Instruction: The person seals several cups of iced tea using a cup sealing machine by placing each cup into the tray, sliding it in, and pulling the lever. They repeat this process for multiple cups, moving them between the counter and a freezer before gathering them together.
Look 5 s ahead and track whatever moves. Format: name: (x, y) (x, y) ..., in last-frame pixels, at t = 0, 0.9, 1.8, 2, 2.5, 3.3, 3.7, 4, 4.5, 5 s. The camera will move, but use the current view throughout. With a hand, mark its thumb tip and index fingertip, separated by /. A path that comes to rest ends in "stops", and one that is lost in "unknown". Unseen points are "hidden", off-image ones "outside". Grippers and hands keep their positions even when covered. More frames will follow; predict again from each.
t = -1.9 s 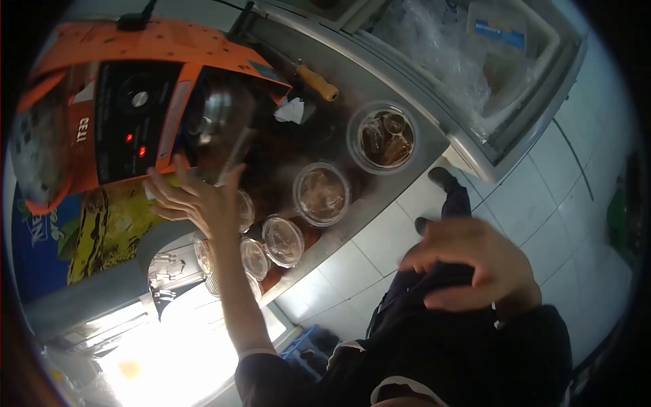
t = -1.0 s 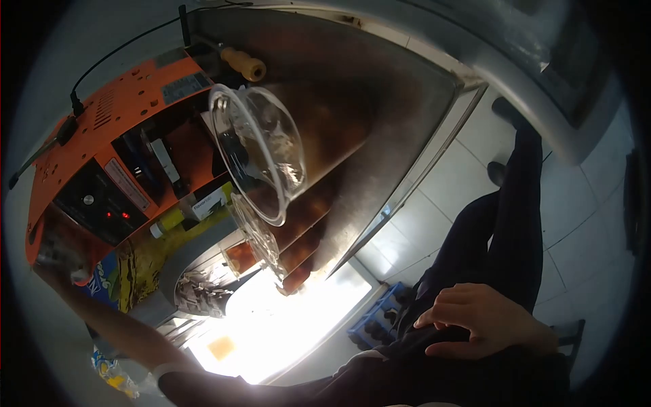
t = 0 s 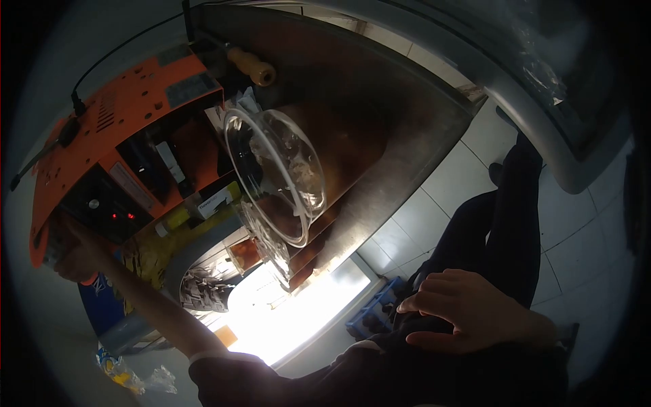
left hand: (69, 220)/(61, 259) (176, 202)/(164, 196) (158, 185)/(162, 178) (159, 181)/(162, 174) (159, 168)/(161, 166) (160, 188)/(162, 182) (147, 241)/(146, 242) unknown
right hand: (409, 344)/(410, 310) (363, 402)/(372, 363) (304, 385)/(333, 342) (281, 377)/(311, 336) (99, 348)/(113, 298) (33, 200)/(42, 179) (26, 193)/(32, 179) unknown

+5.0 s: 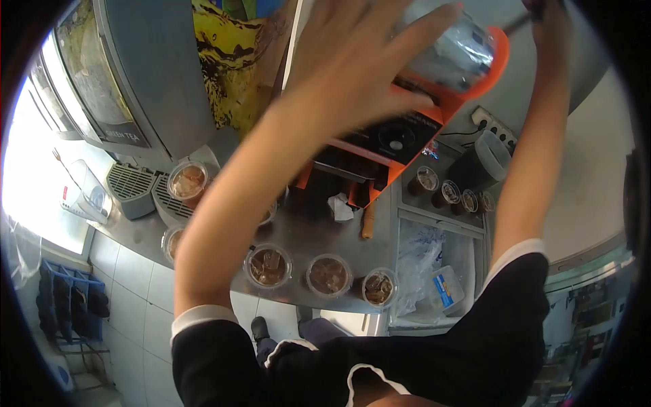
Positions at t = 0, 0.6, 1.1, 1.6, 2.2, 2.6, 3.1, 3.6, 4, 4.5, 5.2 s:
plastic cup of iced tea: hidden (343, 157) (332, 174) (331, 170) (385, 183) (392, 232) (382, 234) stops
plastic cup of iced tea: (377, 288) (377, 288) (377, 288) (377, 288) (377, 288) (384, 289) (397, 264) (352, 167) (346, 187) (362, 177) hidden
metal sliding cup tray: (341, 168) (337, 178) (326, 206) (330, 202) (341, 197) (341, 197) (341, 197) (335, 205) (333, 214) (344, 175) (340, 166)
sealer lever with black grip: (527, 18) hidden hidden hidden hidden hidden hidden hidden hidden (480, 36) (480, 36)
roll of sealing film: (448, 51) (448, 51) (448, 51) (448, 51) (448, 51) (448, 51) (448, 51) (448, 51) (448, 51) (448, 51) outside
left hand: (415, 87)/(416, 19) (288, 193)/(319, 200) (288, 206)/(314, 199) (291, 197)/(315, 188) (312, 266)/(305, 242) (377, 310)/(392, 263) (404, 291)/(418, 234) (362, 193)/(357, 136) (356, 210)/(348, 168) (524, 75)/(499, 22) outside
right hand: outside (418, 181)/(412, 180) (316, 196)/(326, 157) (323, 188)/(334, 148) (383, 204)/(405, 161) (391, 247)/(405, 218) (386, 248)/(406, 227) (347, 243)/(353, 231) (342, 254)/(351, 243) (361, 200)/(372, 197) (323, 326)/(319, 309)

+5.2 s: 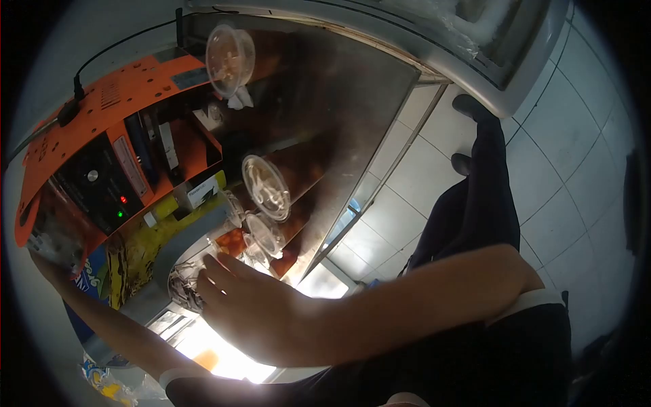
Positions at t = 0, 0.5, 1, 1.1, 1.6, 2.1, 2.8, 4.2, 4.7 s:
left hand: (31, 245)/(33, 237) (51, 233)/(47, 260) (54, 216)/(43, 223) (56, 212)/(49, 225) (168, 173)/(156, 173) (148, 172)/(153, 174) (55, 277)/(51, 302) (51, 254)/(44, 262) (160, 192)/(168, 155)
right hand: (225, 317)/(220, 296) (351, 293)/(341, 278) (343, 291)/(332, 280) (342, 292)/(332, 282) (334, 317)/(328, 298) (327, 316)/(323, 294) unknown

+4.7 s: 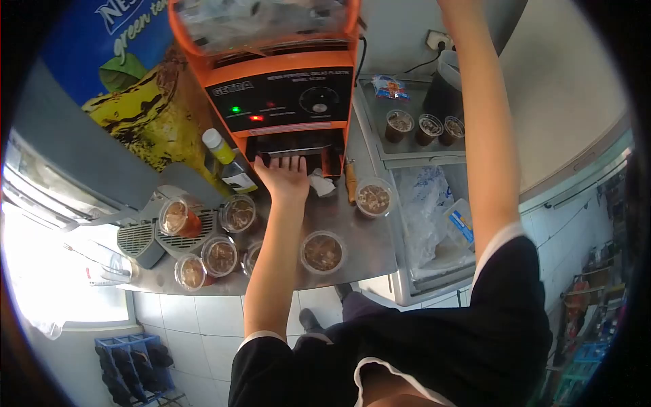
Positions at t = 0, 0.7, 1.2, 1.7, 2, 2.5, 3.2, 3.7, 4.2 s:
plastic cup of iced tea: hidden (288, 164) (283, 165) (369, 236) hidden hidden hidden (374, 235) (374, 235)
plastic cup of iced tea: (398, 125) (398, 125) (398, 125) (398, 125) (388, 128) (381, 130) (236, 183) (269, 173) (278, 141)
metal sliding cup tray: (295, 151) (294, 194) (298, 192) (308, 176) (308, 176) (308, 176) (308, 176) (308, 176) (312, 152)
left hand: (256, 152)/(280, 145) (265, 214)/(287, 203) (264, 201)/(283, 184) (335, 255)/(317, 207) (422, 135)/(413, 106) (415, 137)/(407, 109) (301, 174)/(287, 120) (309, 179)/(294, 131) outside
right hand: outside (282, 188)/(278, 146) (283, 188)/(270, 150) (377, 256)/(362, 220) (370, 250)/(366, 223) (373, 264)/(367, 216) (367, 232)/(370, 229) (327, 239)/(322, 228) (314, 193)/(314, 187)

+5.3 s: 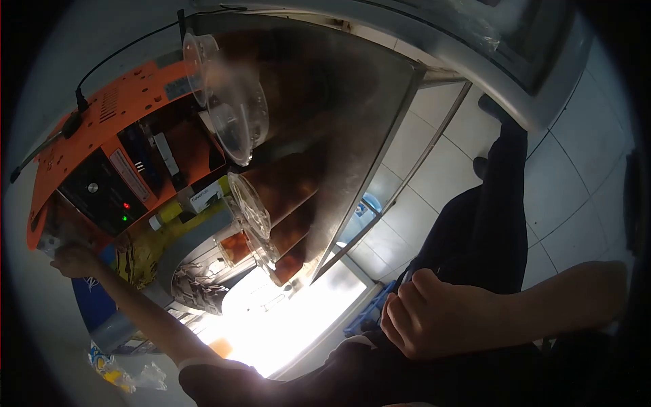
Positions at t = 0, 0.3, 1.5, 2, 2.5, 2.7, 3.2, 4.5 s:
plastic cup of iced tea: hidden hidden hidden hidden hidden hidden (148, 215) (167, 183)
metal sliding cup tray: (165, 155) (165, 155) (165, 155) (165, 155) (165, 155) (167, 157) (190, 184) (188, 175)
sealer lever with black grip: (28, 160) (28, 160) hidden (25, 269) hidden hidden hidden hidden
roll of sealing film: (61, 232) (63, 237) (65, 246) stops
left hand: (55, 244)/(57, 254) (56, 246)/(43, 245) unknown

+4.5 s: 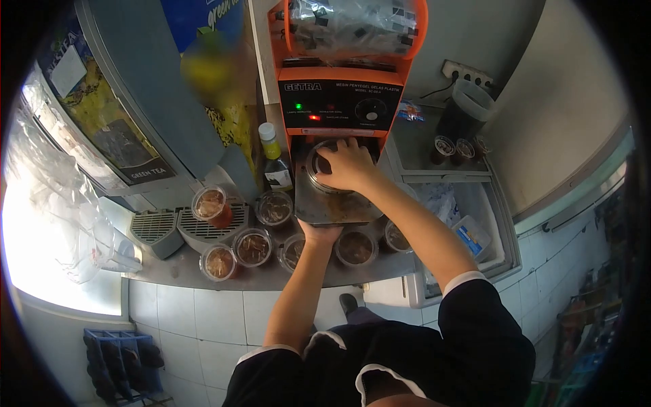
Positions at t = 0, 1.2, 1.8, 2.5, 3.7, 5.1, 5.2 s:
plastic cup of iced tea: (324, 163) (380, 144) (383, 147) (383, 147) (383, 147) hidden hidden
plastic cup of iced tea: (441, 150) (441, 150) (440, 148) (376, 150) hidden hidden hidden
metal sliding cup tray: (337, 186) (333, 182) (333, 182) (333, 182) (335, 153) (306, 122) (306, 122)
roll of sealing film: (351, 27) (351, 27) (351, 27) (351, 27) (351, 27) outside outside
left hand: (306, 193)/(324, 178) (325, 204)/(335, 200) (319, 209)/(328, 205) (326, 236)/(329, 234) (334, 164)/(341, 159) outside outside
right hand: (322, 178)/(322, 150) (378, 154)/(380, 131) (443, 158)/(434, 136) (391, 165)/(367, 124) (357, 335)/(347, 318) (338, 330)/(337, 324) (339, 329)/(338, 323)

